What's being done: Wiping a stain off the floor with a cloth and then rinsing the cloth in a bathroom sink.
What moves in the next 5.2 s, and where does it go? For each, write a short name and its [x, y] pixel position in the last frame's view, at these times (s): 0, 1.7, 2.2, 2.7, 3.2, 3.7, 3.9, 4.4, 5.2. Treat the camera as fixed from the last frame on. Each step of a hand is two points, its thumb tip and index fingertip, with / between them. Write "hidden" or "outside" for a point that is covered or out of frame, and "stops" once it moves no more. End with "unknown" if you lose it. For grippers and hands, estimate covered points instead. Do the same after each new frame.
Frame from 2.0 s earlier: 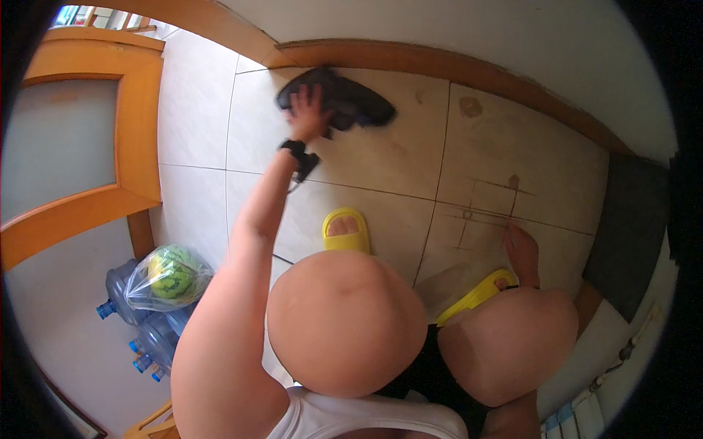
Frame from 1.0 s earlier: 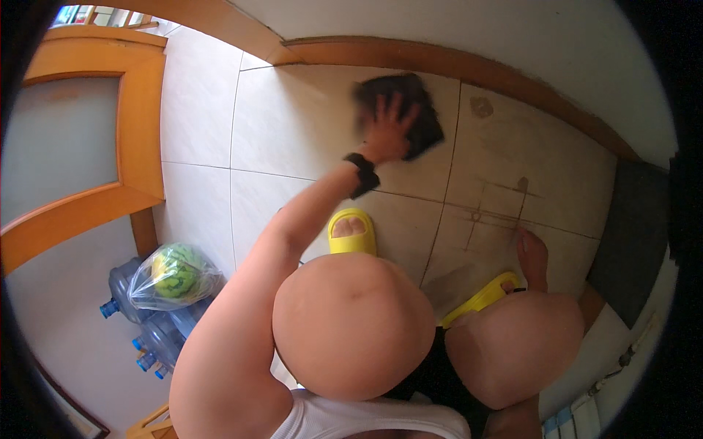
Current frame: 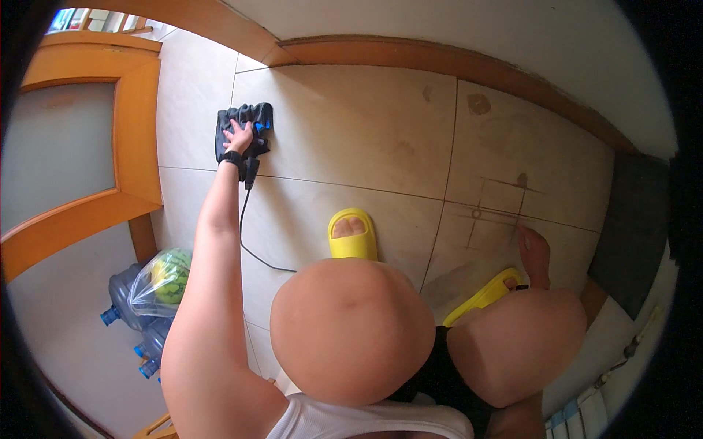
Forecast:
dark gray and blue cloth: [244, 128] [396, 118] [382, 102] [235, 131] [413, 103] [407, 182] [313, 167] [220, 215] [168, 244]
left hand: [254, 119]/[234, 119] [396, 159]/[415, 116] [396, 129]/[399, 88] [250, 125]/[225, 113] [432, 134]/[432, 90] [398, 220]/[420, 185] [320, 194]/[316, 160] [210, 212]/[210, 203] [119, 207]/[119, 202]
right hand: [525, 236]/[523, 229] [522, 235]/[521, 226] [522, 235]/[521, 227] [515, 233]/[515, 225] [528, 235]/[526, 228] [521, 243]/[521, 239] [519, 237]/[519, 235] [553, 276]/[552, 273] [541, 422]/[541, 420]

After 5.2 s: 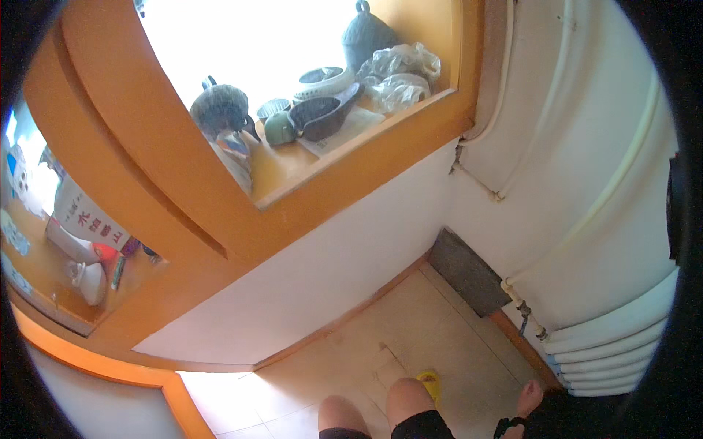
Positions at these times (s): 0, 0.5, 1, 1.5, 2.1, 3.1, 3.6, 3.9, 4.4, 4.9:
dark gray and blue cloth: outside outside [271, 411] outside outside outside [474, 428] [464, 390] [419, 401] [497, 401]
left hand: [228, 437]/[227, 437] outside [257, 415]/[258, 399] outside outside [268, 436]/[261, 438] [332, 374]/[332, 371] [355, 365]/[359, 362] [362, 366]/[365, 364] [374, 368]/[377, 366]
right hand: [531, 385]/[532, 384] [565, 401]/[568, 396] [578, 437]/[581, 432] outside outside outside [467, 430]/[480, 428] [451, 393]/[466, 384] [410, 415]/[413, 402] [488, 400]/[501, 396]

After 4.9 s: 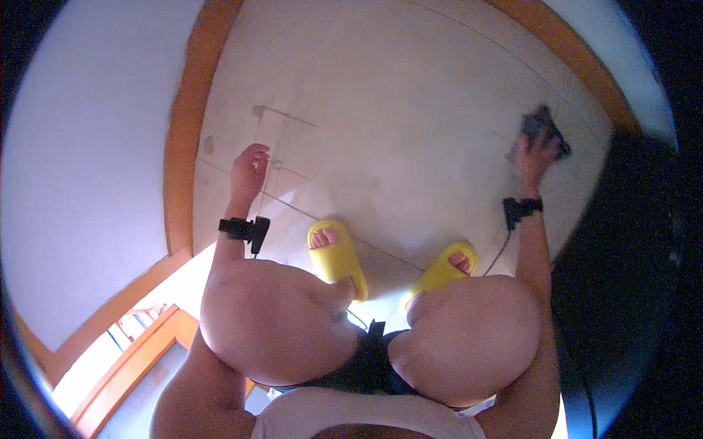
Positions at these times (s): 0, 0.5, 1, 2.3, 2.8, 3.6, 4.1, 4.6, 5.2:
dark gray and blue cloth: [540, 135] [385, 193] [538, 123] [263, 104] [394, 147] [551, 139] [527, 273] [527, 236] [408, 174]
left hand: [262, 157]/[265, 150] [253, 160]/[258, 151] [279, 151]/[282, 140] [285, 123]/[257, 116] [401, 193]/[404, 182] [289, 132]/[297, 124] [294, 128]/[302, 120] [291, 126]/[300, 120] [279, 132]/[284, 126]
right hand: [523, 135]/[544, 124] [392, 228]/[373, 199] [516, 135]/[543, 117] [477, 154]/[467, 144] [428, 177]/[412, 148] [529, 165]/[552, 149] [504, 289]/[524, 283] [507, 262]/[527, 234] [414, 214]/[407, 182]

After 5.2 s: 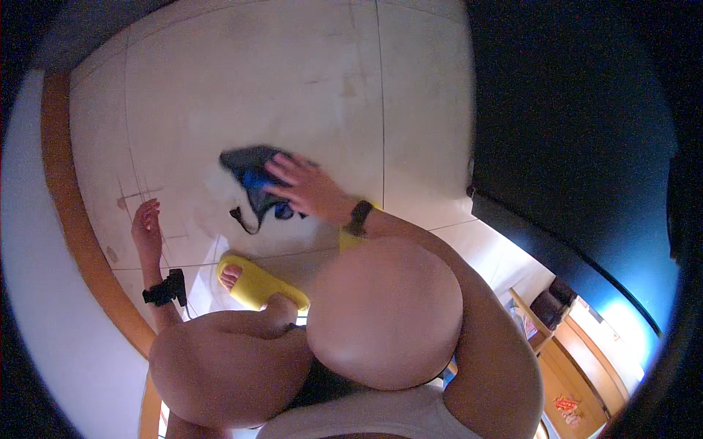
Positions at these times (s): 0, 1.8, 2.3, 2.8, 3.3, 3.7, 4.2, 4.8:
dark gray and blue cloth: [265, 181] [440, 113] [326, 53] [302, 194] [432, 210] [429, 225] [404, 208] [344, 217]
left hand: [153, 210]/[154, 202] [155, 207]/[156, 198] [158, 212]/[158, 204] [159, 228]/[159, 219] [170, 302]/[171, 294] [212, 344]/[210, 335] [239, 377]/[237, 370] [289, 393]/[286, 388]
right hand: [292, 211]/[265, 190] [421, 128]/[443, 101] [323, 81]/[317, 44] [325, 212]/[305, 202] [439, 215]/[437, 205] [441, 238]/[445, 211] [420, 217]/[415, 193] [355, 218]/[344, 201]

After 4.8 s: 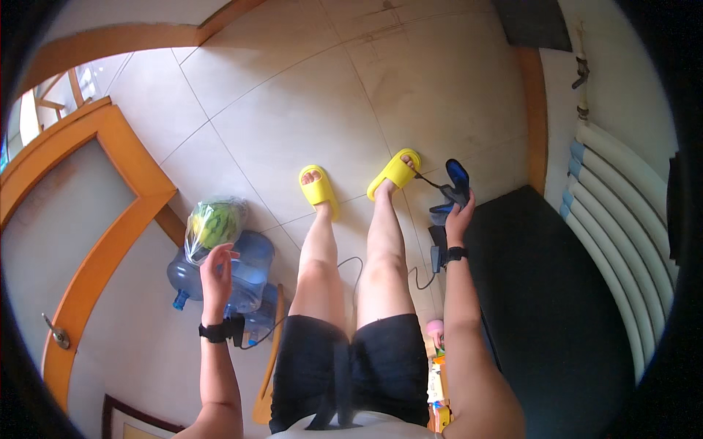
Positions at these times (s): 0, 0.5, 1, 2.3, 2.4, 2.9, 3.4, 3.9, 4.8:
dark gray and blue cloth: [454, 192] [439, 108] [347, 51] [359, 115] [348, 118] [312, 163] [431, 136] [327, 161] [451, 181]
left hand: [227, 257]/[230, 247] [224, 257]/[226, 250] [229, 250]/[231, 244] [261, 285]/[264, 279] [261, 286]/[263, 281] [255, 289]/[257, 284] [272, 299]/[273, 296] [277, 301]/[279, 297] [285, 298]/[287, 294]
right hand: [458, 205]/[471, 189] [444, 113]/[454, 99] [335, 69]/[345, 51] [356, 132]/[358, 114] [345, 136]/[344, 118] [321, 174]/[310, 168] [418, 143]/[432, 129] [328, 174]/[320, 163] [439, 175]/[460, 179]

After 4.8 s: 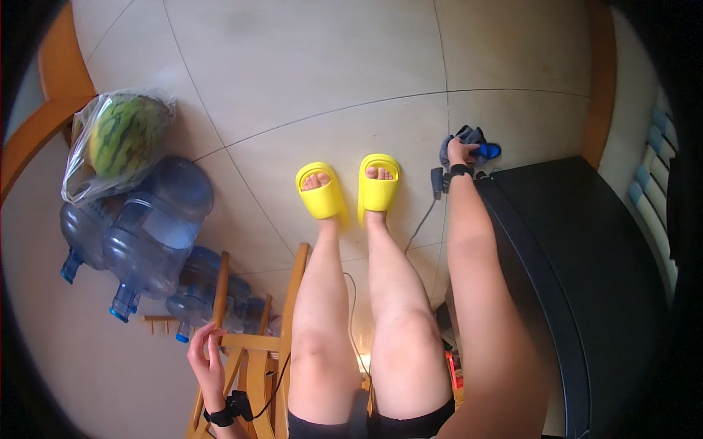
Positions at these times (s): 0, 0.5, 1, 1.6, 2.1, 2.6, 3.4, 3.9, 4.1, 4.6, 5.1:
dark gray and blue cloth: [470, 147] [312, 123] [402, 134] [463, 156] [394, 138] [452, 274] [537, 388] [505, 401] [491, 405] [462, 415] [450, 429]
left hand: [212, 335]/[215, 326] [211, 335]/[213, 326] [207, 340]/[208, 332] [212, 336]/[215, 327] [209, 339]/[212, 330] [244, 410]/[246, 400] outside outside outside outside outside
right hand: [456, 136]/[480, 146] [320, 142]/[305, 134] [409, 150]/[400, 145] [452, 147]/[474, 152] [402, 154]/[394, 144] [459, 290]/[459, 281] [538, 391]/[544, 390] [511, 400]/[514, 401] [498, 404]/[500, 405] [467, 415]/[469, 417] [447, 428]/[449, 429]

